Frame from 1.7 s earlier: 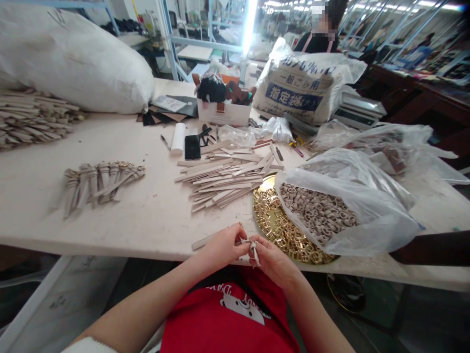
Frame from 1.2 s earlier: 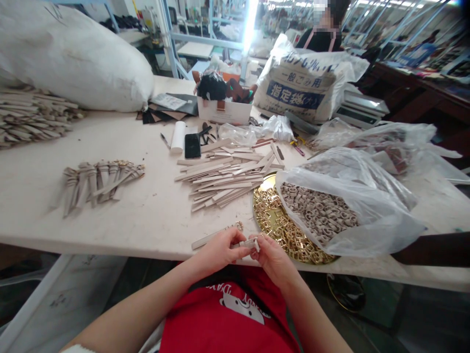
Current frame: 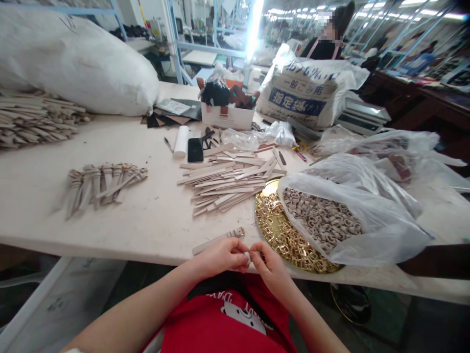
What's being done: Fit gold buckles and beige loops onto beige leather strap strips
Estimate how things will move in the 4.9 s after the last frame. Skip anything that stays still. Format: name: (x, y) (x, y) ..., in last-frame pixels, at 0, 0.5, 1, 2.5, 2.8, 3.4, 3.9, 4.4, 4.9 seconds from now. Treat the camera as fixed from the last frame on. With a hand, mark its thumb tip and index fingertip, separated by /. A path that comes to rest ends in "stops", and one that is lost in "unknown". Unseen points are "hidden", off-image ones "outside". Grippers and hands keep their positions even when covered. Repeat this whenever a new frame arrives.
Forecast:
beige leather strap with buckle: (247, 257) (224, 237) (209, 246) stops
beige leather strap strip: hidden hidden hidden (238, 222) (238, 227) (240, 260) (240, 265) (231, 259) (218, 287)
small beige loop: hidden hidden hidden hidden (321, 211) (274, 233) (275, 228) (264, 232) (252, 248)
left hand: (250, 260)/(250, 260) (229, 224)/(227, 224) (230, 193)/(228, 193) (234, 219)/(229, 217) (240, 230)/(237, 227) (250, 252)/(253, 255) (244, 261)/(252, 253) (249, 246)/(254, 247) (242, 260)/(234, 271)
right hand: (253, 254)/(251, 256) (244, 235)/(244, 224) (246, 238)/(242, 233) (307, 219)/(310, 220) (315, 214)/(316, 208) (278, 234)/(278, 234) (276, 227)/(277, 228) (268, 233)/(265, 229) (253, 252)/(251, 247)

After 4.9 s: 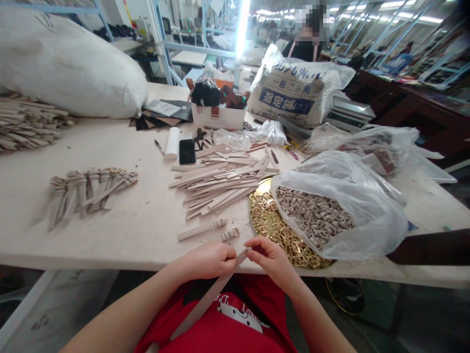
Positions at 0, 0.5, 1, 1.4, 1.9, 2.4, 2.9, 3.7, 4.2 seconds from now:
beige leather strap strip: (214, 292) (218, 281) (248, 248) (245, 257) (242, 236) (241, 232) (237, 240) (244, 242) (243, 246)
gold buckle: hidden hidden hidden hidden hidden (257, 232) (252, 237) (248, 240) (248, 247)
left hand: (237, 263)/(229, 275) (242, 259)/(246, 267) (247, 251)/(246, 263) (247, 260)/(249, 265) (238, 240)/(239, 247) (247, 239)/(243, 243) (251, 237)/(247, 242) (246, 247)/(245, 252) (247, 248)/(243, 257)
right hand: (247, 254)/(246, 249) (251, 246)/(246, 243) (250, 249)/(250, 244) (252, 250)/(252, 248) (265, 228)/(266, 228) (258, 233)/(260, 235) (251, 240)/(254, 232) (252, 240)/(249, 237) (250, 241)/(252, 242)

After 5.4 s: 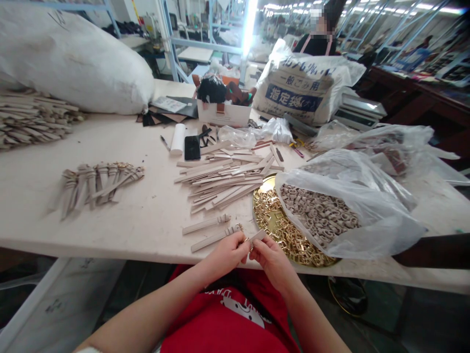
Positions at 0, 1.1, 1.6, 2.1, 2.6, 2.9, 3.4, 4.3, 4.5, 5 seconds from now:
beige leather strap strip: (250, 243) (253, 238) (264, 226) (257, 238) (248, 240) (248, 243) (247, 251) (247, 261) (246, 258) (235, 277)
gold buckle: (250, 244) hidden hidden hidden (249, 241) (251, 245) (256, 242) (261, 256) (262, 253) (262, 265)
small beige loop: hidden hidden (277, 228) (263, 237) (252, 242) (252, 249) (250, 253) (249, 262) (249, 257) (249, 270)
left hand: (249, 244)/(247, 254) (258, 241)/(249, 248) (264, 229)/(259, 240) (258, 241)/(255, 252) (247, 244)/(249, 239) (248, 247)/(246, 240) (244, 254)/(242, 252) (250, 261)/(246, 256) (250, 262)/(245, 259) (253, 267)/(248, 269)
right hand: (254, 241)/(252, 244) (302, 207)/(303, 211) (278, 230)/(279, 230) (264, 238)/(264, 239) (265, 238)/(258, 244) (254, 246)/(249, 246) (254, 244)/(258, 251) (252, 257)/(251, 257) (254, 254)/(253, 256) (253, 264)/(251, 267)

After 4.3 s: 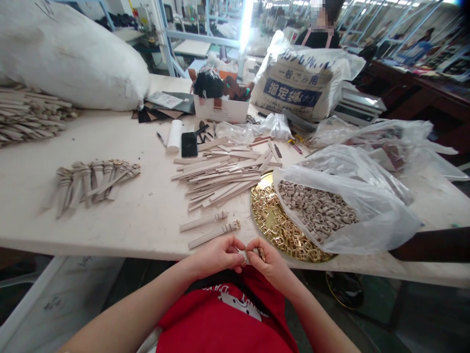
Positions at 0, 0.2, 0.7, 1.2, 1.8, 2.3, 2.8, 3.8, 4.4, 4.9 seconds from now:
beige leather strap with buckle: (203, 222) (203, 222) (203, 222) (203, 222) (203, 222) (203, 222) (217, 218) hidden hidden hidden
beige leather strap strip: (244, 257) (243, 255) (232, 273) (240, 260) (231, 234) (231, 237) (221, 233) hidden hidden hidden
gold buckle: (258, 252) (259, 250) (259, 261) (250, 244) (239, 227) (234, 228) (231, 230) hidden hidden hidden
small beige loop: (246, 258) (246, 254) (246, 266) (242, 261) (234, 235) hidden hidden hidden hidden hidden
left hand: (247, 258)/(244, 252) (246, 258)/(242, 255) (250, 263)/(245, 265) (246, 267)/(242, 268) (235, 242)/(234, 235) (234, 245)/(237, 235) (216, 239)/(219, 219) (176, 180)/(176, 172) (228, 188)/(228, 190) (229, 211)/(230, 208)
right hand: (249, 253)/(249, 254) (252, 250)/(251, 252) (250, 260)/(248, 263) (248, 254)/(242, 248) (237, 234)/(234, 226) (236, 238)/(232, 228) (237, 230)/(233, 223) (230, 236)/(226, 229) (238, 229)/(234, 223) (308, 206)/(310, 206)

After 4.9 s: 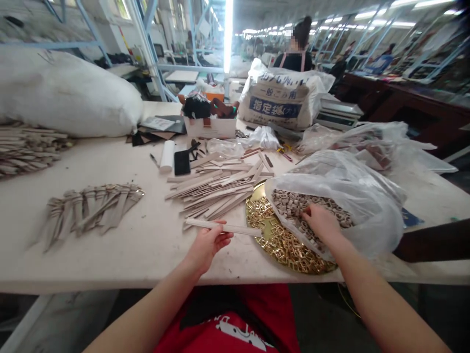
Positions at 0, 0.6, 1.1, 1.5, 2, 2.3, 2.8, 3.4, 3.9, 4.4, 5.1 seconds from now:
beige leather strap strip: (223, 227) (224, 239) (217, 287) (217, 286) (234, 270) (239, 259) (239, 251) (228, 251) (228, 254) (233, 261) (228, 264)
small beige loop: hidden (270, 235) (254, 238) (248, 249) (235, 270) (238, 261) hidden hidden hidden hidden hidden
gold buckle: hidden hidden hidden hidden hidden hidden hidden (247, 248) (242, 256) (247, 246) (246, 260)
left hand: (225, 226)/(225, 223) (226, 241)/(226, 236) (235, 259)/(242, 263) (231, 277)/(239, 278) (236, 274)/(234, 289) (237, 264)/(243, 257) (238, 254)/(239, 263) (245, 245)/(242, 248) (241, 256)/(240, 258) (233, 260)/(236, 269) (227, 266)/(224, 278)
right hand: (305, 213)/(308, 213) (272, 237)/(275, 240) (255, 239)/(255, 234) (250, 247)/(249, 244) (238, 270)/(240, 263) (240, 261)/(241, 262) (281, 228)/(283, 230) (251, 252)/(245, 237) (239, 261)/(237, 248) (249, 250)/(248, 242) (248, 259)/(242, 247)

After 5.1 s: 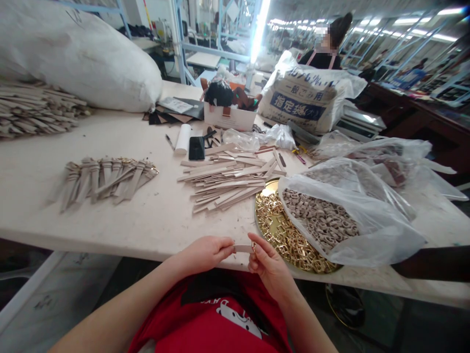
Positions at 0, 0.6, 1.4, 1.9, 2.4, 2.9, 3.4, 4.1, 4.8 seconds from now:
beige leather strap strip: (236, 249) (246, 247) (246, 249) (254, 248) (255, 246) (252, 243) (256, 241) (251, 244) (244, 244)
gold buckle: (253, 248) (242, 246) (241, 249) (249, 250) (252, 247) hidden hidden hidden (247, 247)
small beige loop: hidden hidden hidden hidden hidden hidden (310, 220) (263, 239) (251, 247)
left hand: (236, 251)/(231, 261) (246, 251)/(244, 257) (250, 252)/(238, 258) (255, 256)/(245, 261) (258, 253)/(248, 260) (256, 244)/(252, 253) (261, 243)/(256, 252) (251, 244)/(246, 254) (245, 250)/(245, 243)
right hand: (256, 247)/(250, 236) (247, 249)/(245, 249) (247, 251)/(250, 254) (253, 249)/(251, 249) (255, 247)/(255, 251) (318, 222)/(316, 223) (308, 221)/(309, 221) (266, 239)/(263, 241) (258, 246)/(253, 242)

